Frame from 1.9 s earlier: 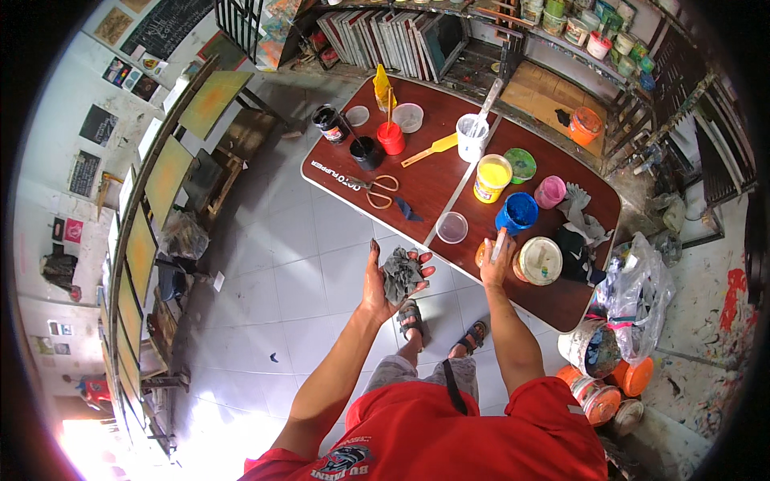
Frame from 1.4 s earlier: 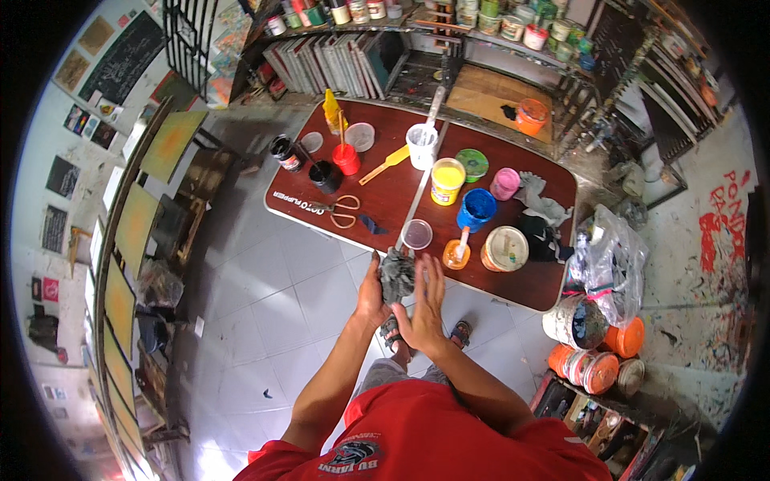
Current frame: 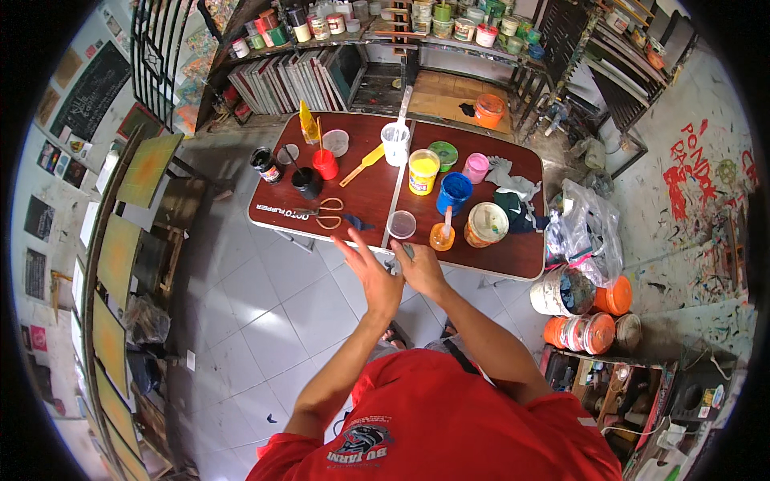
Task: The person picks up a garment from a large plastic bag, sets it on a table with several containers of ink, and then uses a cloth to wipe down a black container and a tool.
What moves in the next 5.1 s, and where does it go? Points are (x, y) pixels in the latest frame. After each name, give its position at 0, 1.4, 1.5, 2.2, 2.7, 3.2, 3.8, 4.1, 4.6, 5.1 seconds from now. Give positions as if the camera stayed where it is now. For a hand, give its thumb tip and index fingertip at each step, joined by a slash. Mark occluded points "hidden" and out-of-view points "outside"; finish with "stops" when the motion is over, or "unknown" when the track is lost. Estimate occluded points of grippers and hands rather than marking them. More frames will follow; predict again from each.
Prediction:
grey rag: (395, 262) (381, 262) (388, 259) (394, 245) (376, 287) (411, 242) (364, 251) (400, 218) (361, 266) (358, 254)
left hand: (399, 258)/(351, 229) (388, 255)/(346, 228) (393, 264)/(349, 230) (402, 307)/(399, 256) (383, 280)/(364, 226) (397, 273)/(360, 231) (365, 269)/(378, 274) (321, 272)/(361, 244) (310, 260)/(357, 238) (326, 298)/(330, 248)
right hand: (395, 243)/(401, 259) (385, 244)/(389, 253) (393, 241)/(397, 257) (393, 231)/(401, 248) (373, 282)/(380, 289) (420, 231)/(419, 236) (366, 234)/(373, 249) (416, 193)/(408, 207) (360, 270)/(359, 251) (359, 253)/(373, 252)

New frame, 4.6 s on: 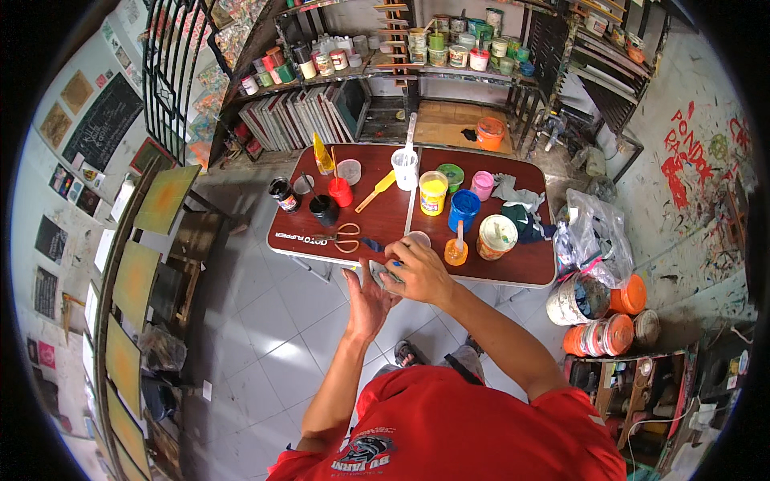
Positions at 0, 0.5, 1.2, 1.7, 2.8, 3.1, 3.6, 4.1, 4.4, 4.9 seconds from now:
grey rag: (383, 274) (379, 265) (388, 257) (408, 244) (395, 243) (382, 255) (376, 256) (382, 253) (391, 262) (371, 272)
left hand: (335, 269)/(377, 252) (352, 301)/(352, 261) (421, 330)/(359, 257) (409, 327)/(351, 257) (405, 326)/(326, 273) (404, 342)/(329, 277) (397, 351)/(318, 281) (315, 307)/(325, 264) (307, 289)/(333, 245) (293, 281)/(341, 243)
right hand: (382, 278)/(380, 260) (381, 262)/(392, 263) (380, 264)/(381, 260) (402, 228)/(404, 234) (372, 258)/(385, 248) (375, 254)/(389, 238) (371, 261)/(384, 251) (380, 260)/(389, 257) (381, 244)/(392, 265) (376, 273)/(382, 265)

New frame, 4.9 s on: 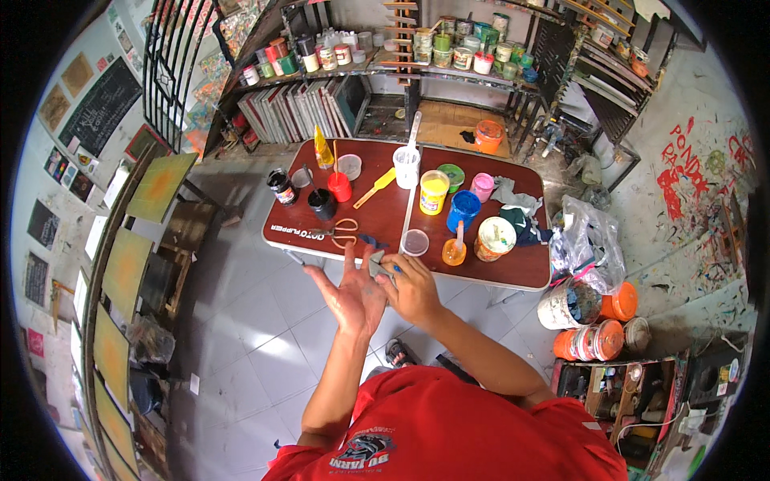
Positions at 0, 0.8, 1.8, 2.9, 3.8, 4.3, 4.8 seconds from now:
grey rag: (379, 266) (396, 239) (355, 281) (381, 240) (411, 258) (383, 291) (415, 266)
left hand: (300, 271)/(349, 235) (296, 259)/(358, 220) (290, 258)/(358, 209) (345, 298)/(375, 245) (372, 283)/(404, 247) (328, 276)/(387, 244) (356, 277)/(410, 252)
right hand: (384, 267)/(390, 259) (402, 223)/(406, 213) (356, 290)/(370, 279) (373, 242)/(391, 223) (402, 259)/(413, 248) (377, 295)/(386, 278) (409, 266)/(423, 258)

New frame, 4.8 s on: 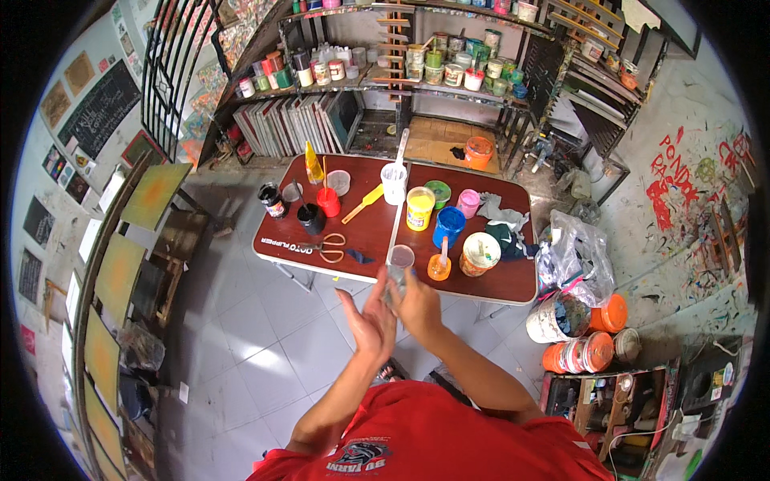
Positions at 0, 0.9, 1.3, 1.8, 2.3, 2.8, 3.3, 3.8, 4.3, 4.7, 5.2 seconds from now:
grey rag: (395, 283) (386, 291) (376, 281) (360, 298) (361, 285) (396, 280) (413, 264) (405, 252) (402, 279) (370, 289) (360, 270)
left hand: (335, 293)/(389, 269) (317, 263)/(384, 242) (331, 248)/(378, 229) (337, 260)/(389, 234) (340, 270)/(385, 240) (316, 261)/(363, 229) (289, 240)/(339, 200) (326, 257)/(399, 228) (386, 295)/(385, 269) (387, 334)/(360, 301) (370, 311)/(354, 264)
right hand: (388, 282)/(402, 275) (381, 289)/(402, 266) (368, 283)/(383, 263) (354, 295)/(369, 283) (356, 286)/(373, 273) (388, 277)/(399, 270) (421, 255)/(398, 261) (424, 251)/(408, 249) (395, 273)/(398, 265) (361, 279)/(370, 287) (353, 257)/(363, 261)

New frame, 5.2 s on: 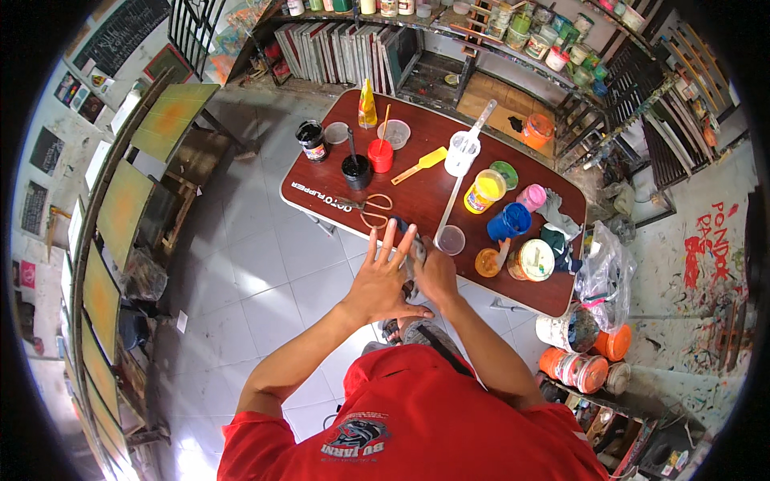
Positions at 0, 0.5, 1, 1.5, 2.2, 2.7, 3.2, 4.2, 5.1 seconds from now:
grey rag: (415, 259) (385, 218) (434, 219) (392, 219) (425, 254) (422, 234) (311, 121) (374, 115) (358, 117)
black ink jar with black spatula: (356, 172) (356, 172) (356, 172) (356, 172) (355, 171) (333, 174) (287, 109) (337, 95) (317, 115)
left hand: (421, 317)/(412, 254) (380, 208)/(343, 156) (363, 225)/(351, 232) (348, 203)/(341, 202) (377, 184)/(347, 179) (359, 188)/(347, 182) (312, 138)/(301, 123) (347, 145)/(342, 113) (326, 155)/(316, 128)
right hand: (411, 244)/(418, 246) (385, 224)/(391, 215) (433, 208)/(443, 212) (390, 213)/(400, 212) (428, 248)/(438, 247) (424, 227)/(434, 225) (317, 129)/(323, 104) (367, 104)/(357, 100) (355, 95)/(344, 110)

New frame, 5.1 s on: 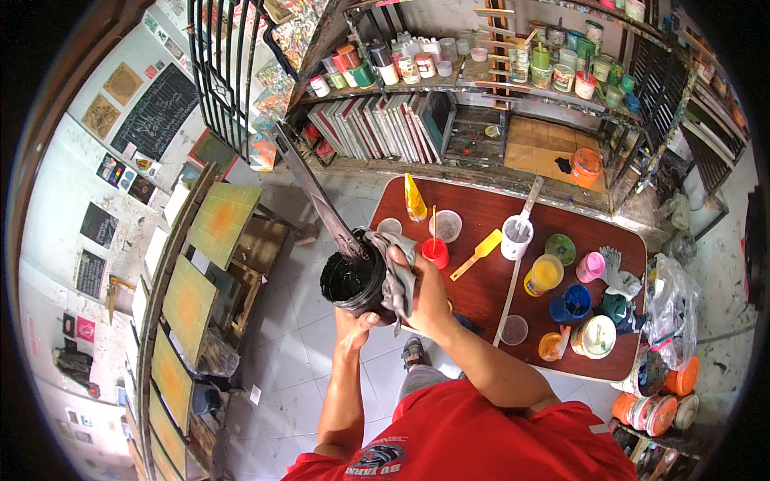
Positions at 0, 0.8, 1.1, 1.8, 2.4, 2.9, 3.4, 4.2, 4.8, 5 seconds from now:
grey rag: (398, 272) (446, 280) (407, 250) (378, 265) (387, 274) (416, 252) (413, 306) (417, 292) (451, 269) (454, 237)
black ink jar with black spatula: (357, 278) (316, 276) (330, 279) (344, 287) (335, 263) (379, 269) (375, 253) (394, 253) (391, 241) (410, 239)
left hand: (374, 318)/(362, 268) (275, 305)/(309, 238) (317, 315)/(331, 254) (365, 324)/(355, 272) (349, 298)/(345, 235) (388, 301)/(375, 251) (407, 277)/(385, 244) (428, 271)/(410, 244) (422, 253)/(401, 232) (446, 264)/(407, 227)
right hand: (391, 250)/(384, 264) (442, 246)/(443, 253) (425, 263)/(418, 216) (382, 273)/(376, 253) (394, 298)/(388, 277) (414, 249)/(389, 245) (424, 265)/(408, 275) (441, 251)/(412, 251) (460, 249)/(443, 250) (452, 232)/(436, 238)

